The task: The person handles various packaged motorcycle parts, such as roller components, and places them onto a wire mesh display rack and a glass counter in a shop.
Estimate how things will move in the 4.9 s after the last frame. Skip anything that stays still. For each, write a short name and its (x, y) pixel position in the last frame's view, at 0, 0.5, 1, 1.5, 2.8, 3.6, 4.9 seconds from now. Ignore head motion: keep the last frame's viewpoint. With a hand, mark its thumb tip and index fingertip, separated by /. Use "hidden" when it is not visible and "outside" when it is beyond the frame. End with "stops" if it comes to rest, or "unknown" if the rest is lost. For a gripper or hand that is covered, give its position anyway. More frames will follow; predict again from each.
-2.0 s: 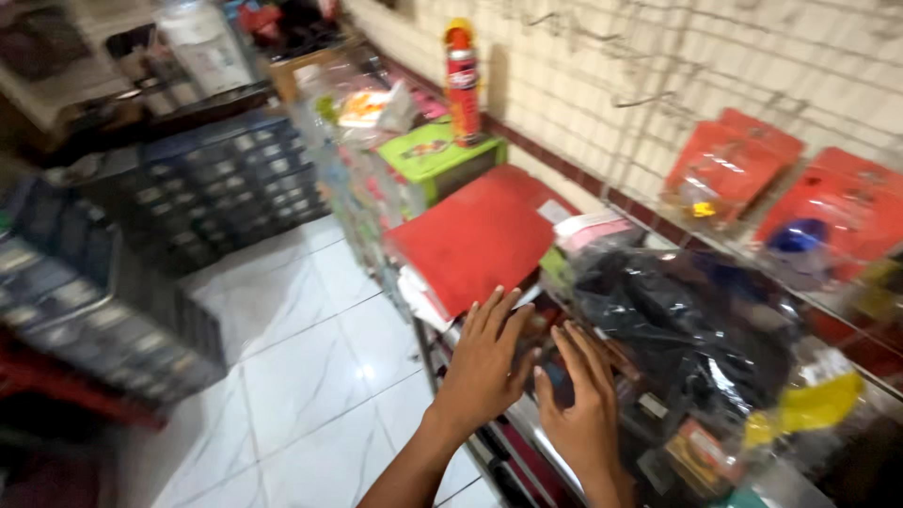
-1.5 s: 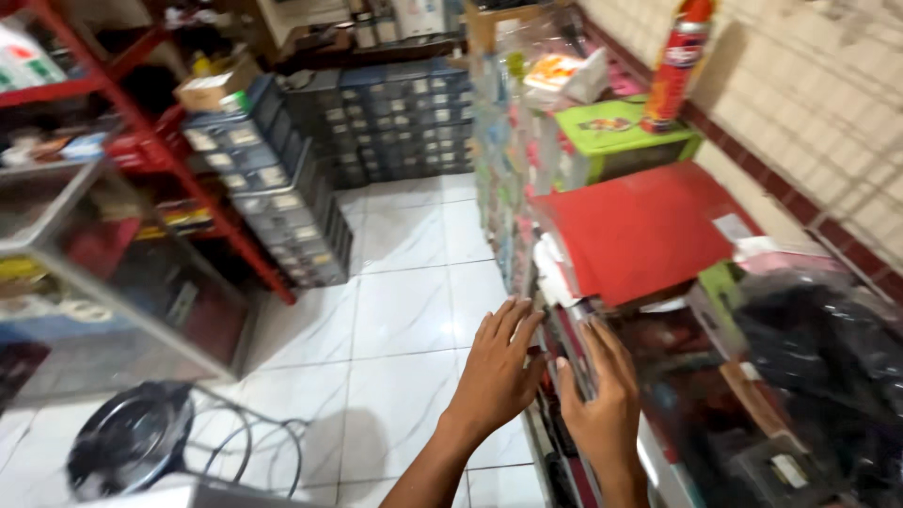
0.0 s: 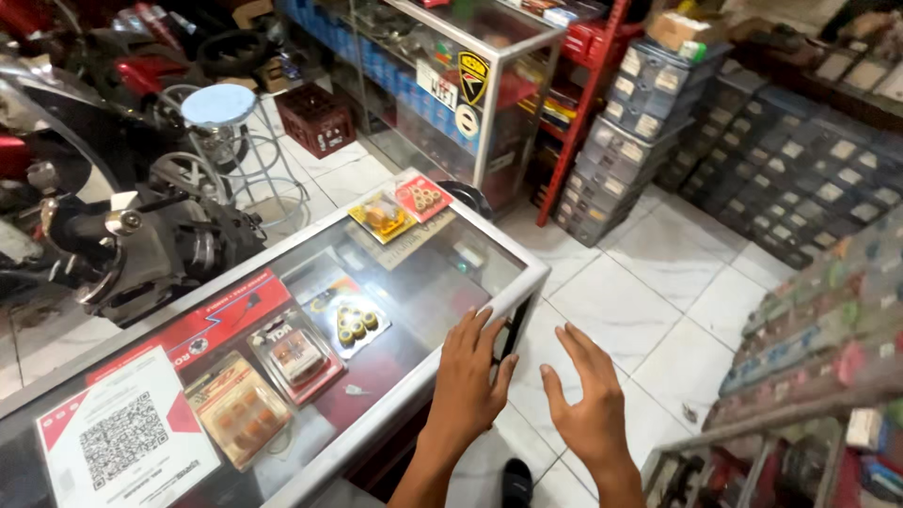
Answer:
yellow and black PANOM blister pack: (381, 216) (381, 216) (381, 216) (381, 216) (255, 264) (254, 274) (286, 266)
left hand: (512, 359)/(499, 319) (436, 317)/(415, 285) (358, 320)/(328, 299) (314, 305)/(261, 283) (261, 270)/(239, 282) (226, 277)/(250, 278) (305, 315)/(316, 314)
right hand: (545, 368)/(559, 328) (463, 308)/(465, 270) (376, 311)/(367, 278) (321, 298)/(306, 267) (278, 278)/(271, 253) (268, 262)/(253, 249) (308, 238)/(293, 231)

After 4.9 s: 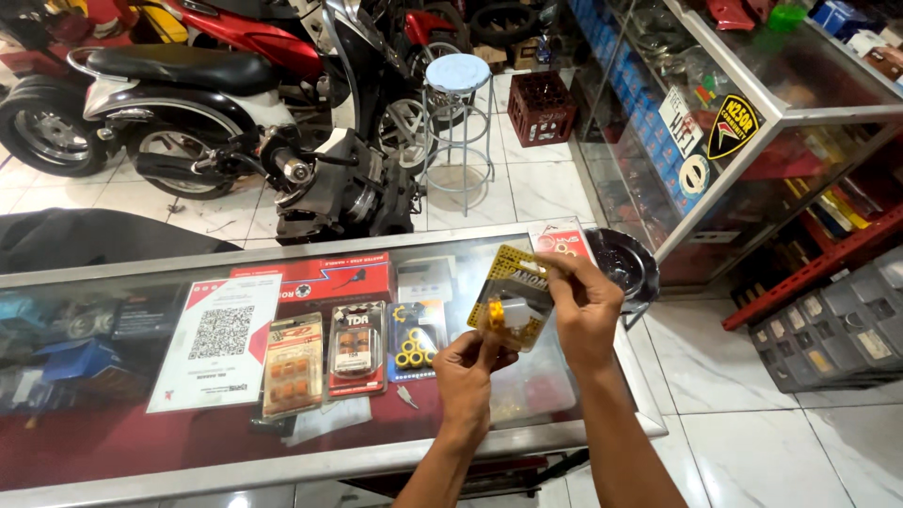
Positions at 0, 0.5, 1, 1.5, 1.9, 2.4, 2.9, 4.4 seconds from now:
yellow and black PANOM blister pack: (515, 298) (558, 316) (660, 452) (787, 505) outside outside outside hidden
left hand: (495, 333)/(505, 336) (530, 350)/(533, 359) (667, 498)/(652, 384) outside/(775, 419) outside/(894, 458) outside unknown
right hand: (550, 271)/(541, 257) (585, 283)/(583, 274) (694, 424)/(687, 415) (859, 500)/(862, 468) outside outside unknown

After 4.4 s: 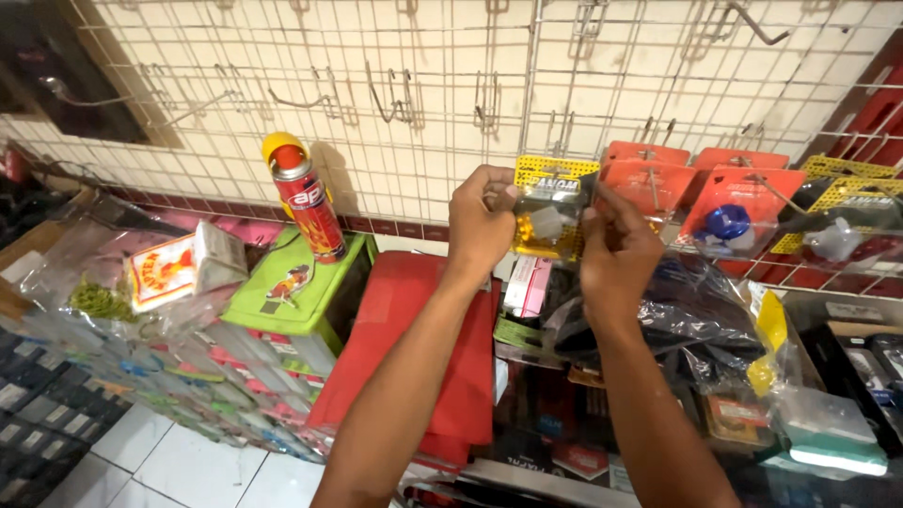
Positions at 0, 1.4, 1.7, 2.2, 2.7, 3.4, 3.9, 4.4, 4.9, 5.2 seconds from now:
yellow and black PANOM blister pack: (552, 207) (576, 152) (574, 156) (554, 159) (556, 168) (556, 168) (556, 168) hidden hidden hidden
left hand: (512, 190)/(519, 180) (548, 148)/(559, 131) (548, 154)/(556, 140) (542, 181)/(536, 146) (551, 252)/(542, 205) (560, 452)/(529, 412) outside outside unknown
right hand: (589, 211)/(595, 182) (559, 213)/(558, 166) (560, 210)/(556, 166) (549, 234)/(553, 174) (565, 287)/(568, 228) (580, 469)/(558, 406) outside outside unknown

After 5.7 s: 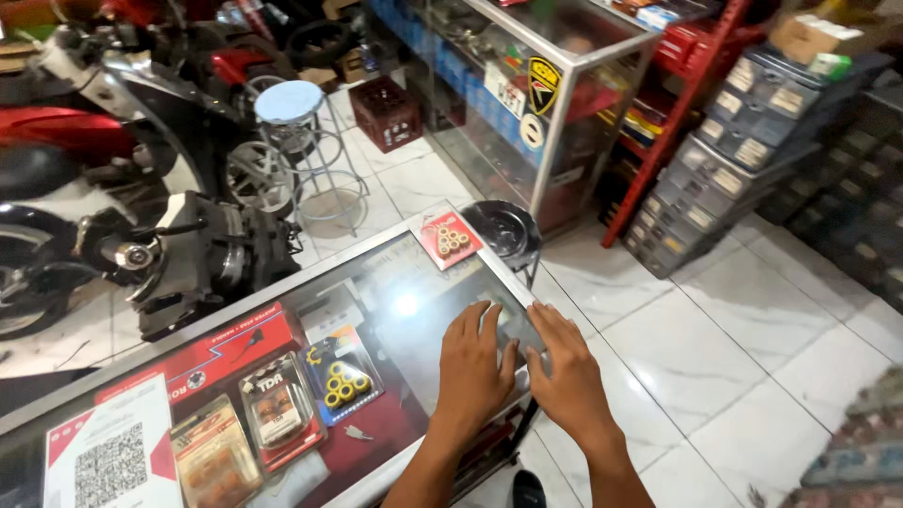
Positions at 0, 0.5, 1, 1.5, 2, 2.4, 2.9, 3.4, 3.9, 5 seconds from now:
red HVS roller pack: (449, 238) (449, 238) (412, 249) (411, 257) (452, 265) (512, 300) (606, 338) (735, 385) outside outside
left hand: (514, 345)/(497, 305) (475, 298)/(439, 271) (419, 263)/(382, 256) (407, 267)/(401, 265) (430, 278)/(433, 261) (481, 303)/(488, 285) (564, 336)/(577, 320) (673, 373)/(694, 370) (828, 443)/(851, 448) outside
right hand: (531, 351)/(531, 308) (483, 289)/(474, 258) (426, 280)/(420, 246) (425, 280)/(421, 261) (462, 254)/(459, 222) (510, 277)/(499, 249) (599, 312)/(595, 296) (725, 356)/(722, 347) outside outside

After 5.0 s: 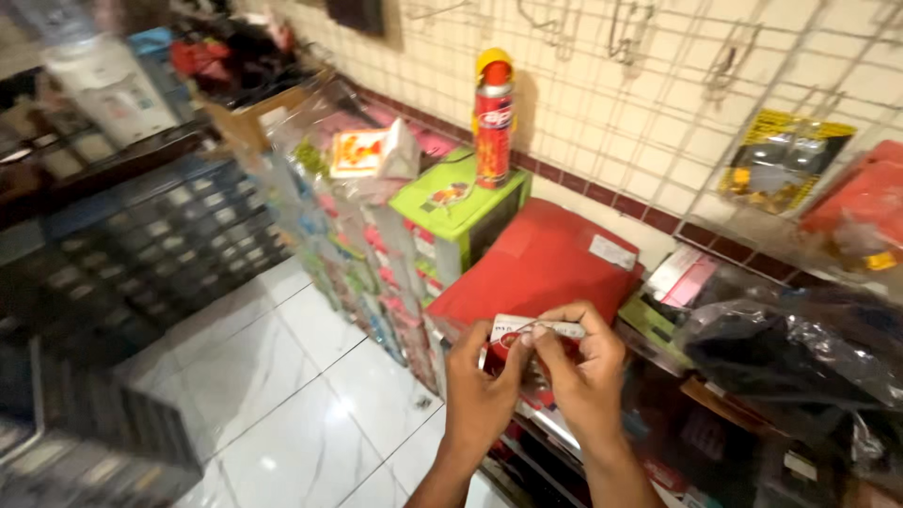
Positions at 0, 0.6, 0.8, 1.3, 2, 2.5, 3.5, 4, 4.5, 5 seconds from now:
red HVS roller pack: (533, 356) (597, 261) (624, 231) (695, 134) (704, 122) (696, 116) (701, 91) (707, 100) stops
left hand: (526, 336)/(517, 334) (581, 212)/(587, 206) (610, 171)/(621, 165) (690, 42)/(689, 42) (697, 28)/(700, 35) (687, 39)/(689, 43) (687, 45)/(683, 23) (698, 49)/(705, 32) (690, 55)/(704, 36) (680, 71)/(685, 46)
right hand: (540, 328)/(543, 325) (601, 213)/(606, 203) (633, 174)/(641, 162) (728, 69)/(722, 67) (729, 49)/(726, 48) (708, 63)/(745, 37) (696, 45)/(697, 36) (679, 111)/(696, 69) (660, 122)/(687, 69) (650, 132)/(681, 75)

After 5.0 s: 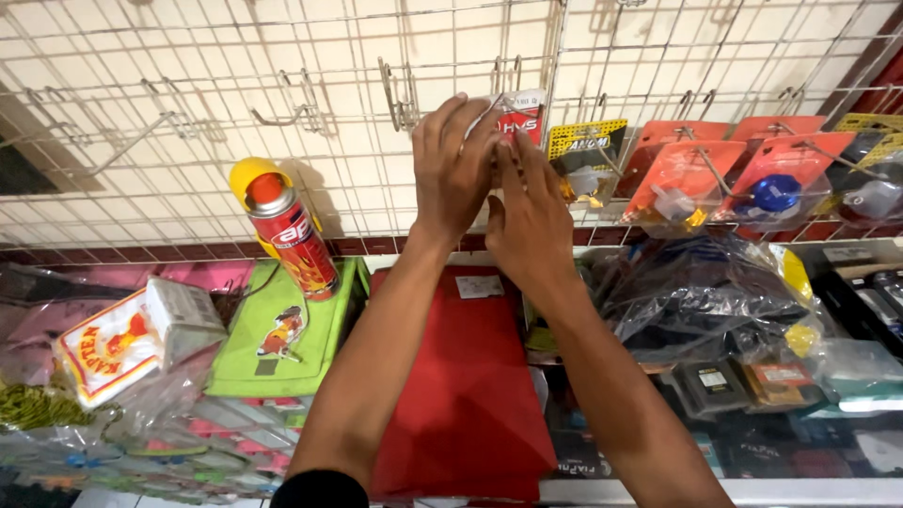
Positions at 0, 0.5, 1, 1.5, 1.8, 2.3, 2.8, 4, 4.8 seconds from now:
left hand: (499, 135)/(495, 111) (487, 272)/(477, 216) (492, 378)/(464, 333) outside/(423, 471) outside outside unknown
right hand: (499, 204)/(505, 141) (508, 285)/(503, 234) (509, 379)/(493, 328) (480, 504)/(445, 452) outside outside unknown

